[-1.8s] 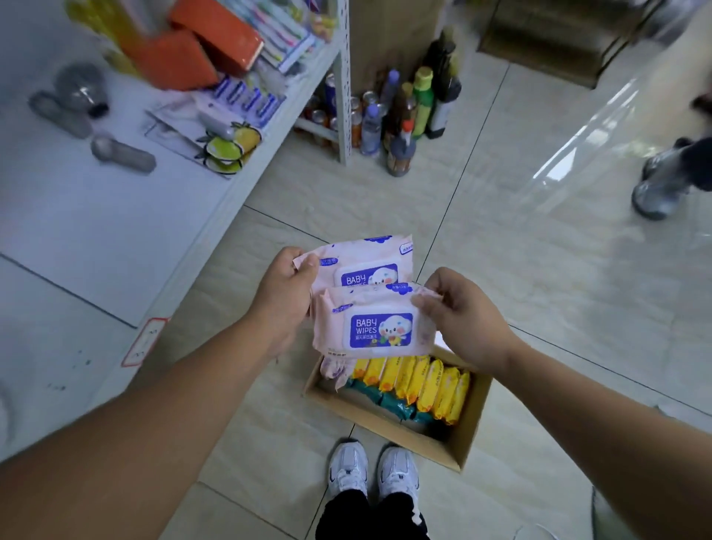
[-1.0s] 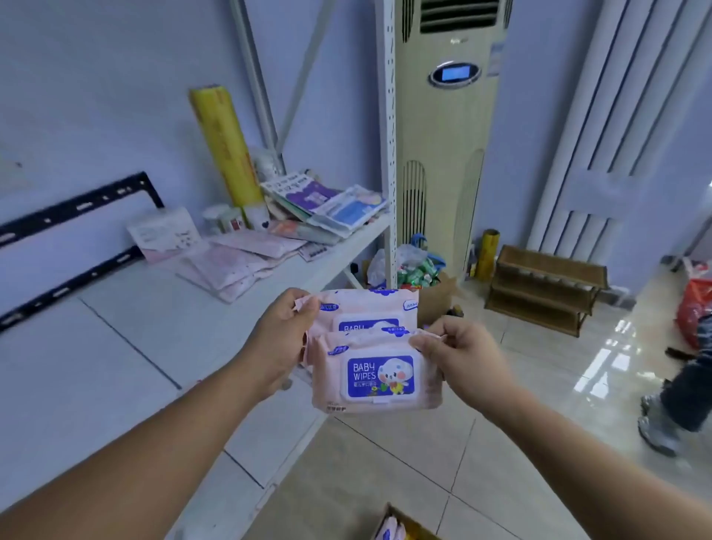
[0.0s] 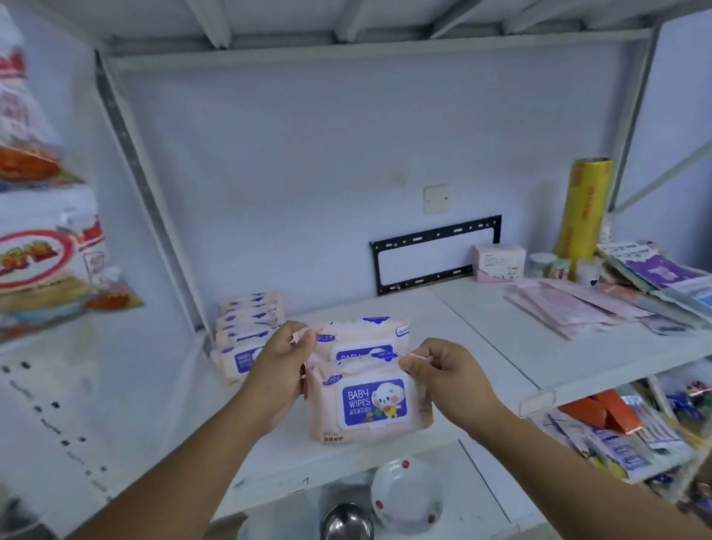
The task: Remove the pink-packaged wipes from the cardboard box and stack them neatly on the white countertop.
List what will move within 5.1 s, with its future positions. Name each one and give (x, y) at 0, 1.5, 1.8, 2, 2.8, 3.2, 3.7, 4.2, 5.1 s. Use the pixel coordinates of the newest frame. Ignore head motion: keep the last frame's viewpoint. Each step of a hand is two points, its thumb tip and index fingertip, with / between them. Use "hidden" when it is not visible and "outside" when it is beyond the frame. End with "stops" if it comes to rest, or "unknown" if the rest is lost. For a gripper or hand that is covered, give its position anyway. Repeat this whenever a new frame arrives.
pink baby wipes pack: (358, 343) (253, 354) (251, 350) (252, 351) (250, 344) (250, 344) (250, 344) (250, 344) hidden
pink baby wipes pack: (369, 400) (255, 376) (254, 372) (257, 377) (255, 365) (255, 364) (251, 365) (251, 365) hidden
left hand: (311, 333)/(316, 343) (222, 343)/(223, 349) (223, 343)/(223, 337) (244, 350)/(232, 345) (257, 371)/(231, 337) (260, 368)/(237, 343) (302, 382)/(297, 377) (402, 456)/(401, 450) outside
right hand: (405, 356)/(415, 372) (279, 347)/(281, 352) (275, 344)/(278, 348) (276, 345)/(279, 351) (265, 366)/(283, 352) (285, 362)/(301, 351) (343, 371)/(352, 371) (473, 443)/(484, 448) outside

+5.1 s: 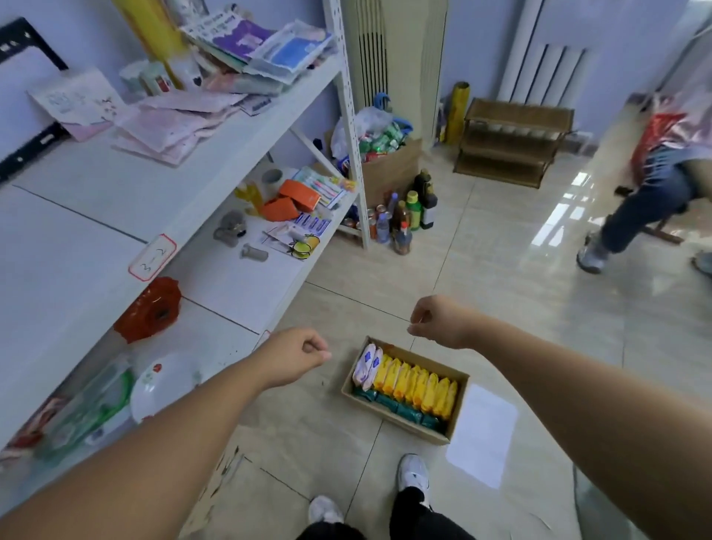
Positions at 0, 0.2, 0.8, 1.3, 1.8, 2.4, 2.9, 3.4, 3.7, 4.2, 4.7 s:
pink baby wipes pack: (364, 364) (364, 364) (364, 364) (364, 364) (363, 364) (362, 363) (367, 324) (357, 218) (319, 122) (101, 126) outside
pink baby wipes pack: (374, 369) (374, 369) (374, 369) (374, 369) (372, 367) (377, 373) (391, 344) (383, 253) (348, 170) (150, 181) outside
left hand: (330, 356)/(324, 355) (340, 353)/(337, 354) (347, 369)/(342, 369) (362, 376)/(355, 372) (362, 379)/(356, 378) (352, 367)/(350, 370) (349, 317)/(349, 320) (325, 201)/(331, 203) (267, 85)/(276, 95) outside outside
right hand: (408, 328)/(415, 324) (416, 342)/(422, 339) (398, 353)/(397, 348) (386, 364)/(382, 352) (375, 359)/(372, 349) (386, 359)/(386, 363) (397, 324)/(402, 330) (394, 219)/(398, 226) (360, 116)/(362, 126) (118, 93)/(128, 110) outside

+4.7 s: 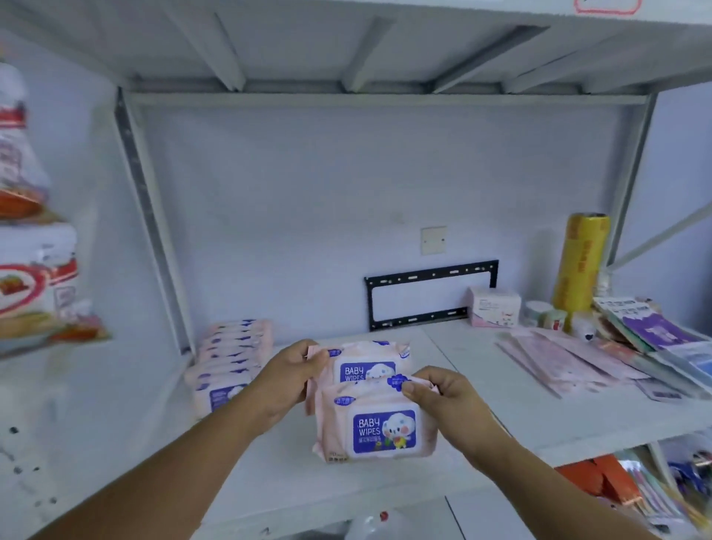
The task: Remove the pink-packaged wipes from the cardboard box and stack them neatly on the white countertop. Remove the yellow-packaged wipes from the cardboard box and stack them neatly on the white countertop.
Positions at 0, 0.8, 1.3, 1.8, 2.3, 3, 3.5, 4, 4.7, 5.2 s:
pink baby wipes pack: (362, 369) (239, 404) (239, 399) (238, 401) (240, 389) (240, 389) (240, 389) (240, 389) hidden hidden
pink baby wipes pack: (377, 424) (238, 449) (235, 440) (241, 438) (241, 426) (241, 422) (229, 412) (229, 412) hidden hidden
left hand: (325, 353)/(326, 364) (206, 396)/(212, 394) (209, 388)/(209, 390) (227, 446)/(199, 397) (222, 419)/(193, 381) (224, 413)/(196, 380) (287, 412)/(285, 401) (485, 487)/(483, 480) outside outside
right hand: (406, 386)/(406, 394) (254, 402)/(252, 408) (252, 398)/(245, 405) (250, 428)/(262, 410) (253, 409)/(269, 402) (254, 411)/(279, 396) (324, 424)/(333, 420) (536, 516)/(548, 524) outside outside

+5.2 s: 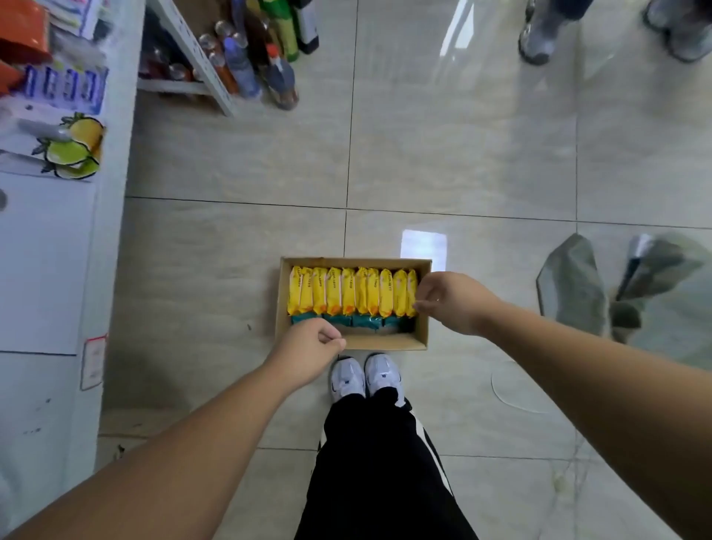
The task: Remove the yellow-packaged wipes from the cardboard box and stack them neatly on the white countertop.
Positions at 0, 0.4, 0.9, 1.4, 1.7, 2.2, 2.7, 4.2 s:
yellow baby wipes pack: (373, 292) (373, 292) (373, 292) (373, 292) (373, 292) (372, 289) (371, 289) outside
left hand: (344, 337)/(341, 339) (369, 340)/(364, 345) (386, 313)/(378, 321) (377, 308)/(361, 314) (369, 306)/(363, 309) (375, 310)/(368, 305) (370, 308)/(364, 317) unknown
right hand: (416, 303)/(422, 302) (425, 315)/(426, 312) (404, 308)/(405, 299) (388, 300)/(377, 295) (386, 295)/(385, 296) stops

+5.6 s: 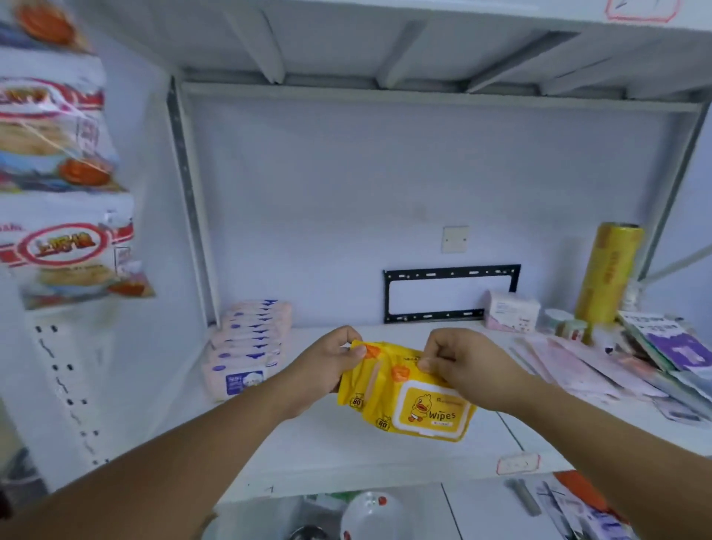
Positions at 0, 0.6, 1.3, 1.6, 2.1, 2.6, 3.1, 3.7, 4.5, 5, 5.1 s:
yellow baby wipes pack: (369, 374) (322, 345) (317, 324) (314, 314) (307, 310) (308, 310) (318, 307) stops
yellow baby wipes pack: (423, 401) (357, 362) (341, 341) (334, 335) (324, 327) (319, 325) (318, 325) (316, 324) stops
left hand: (364, 346)/(361, 356) (317, 325)/(315, 329) (316, 310)/(315, 311) (314, 301)/(311, 302) (299, 303)/(296, 305) (293, 303)/(291, 306) (296, 302)/(293, 304) (304, 307)/(304, 304) (342, 331)/(339, 330) (436, 401)/(435, 401) (470, 423)/(468, 422)
right hand: (423, 361)/(432, 372) (356, 332)/(358, 337) (341, 318)/(342, 321) (334, 311)/(336, 316) (321, 306)/(323, 309) (318, 305)/(324, 305) (322, 322)/(338, 308) (327, 317)/(346, 312) (378, 333)/(385, 339) (492, 425)/(495, 428) (533, 452)/(535, 455)

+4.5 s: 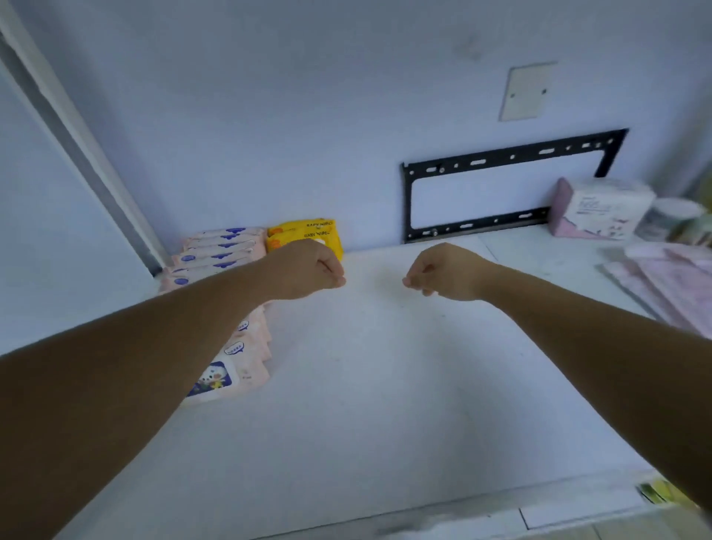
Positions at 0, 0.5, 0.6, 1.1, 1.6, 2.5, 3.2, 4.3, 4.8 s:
left hand: (343, 281)/(339, 279) (536, 439)/(529, 430) (621, 498)/(608, 486) outside outside outside outside outside outside
right hand: (403, 280)/(415, 287) (656, 483)/(656, 482) outside outside outside outside outside outside outside

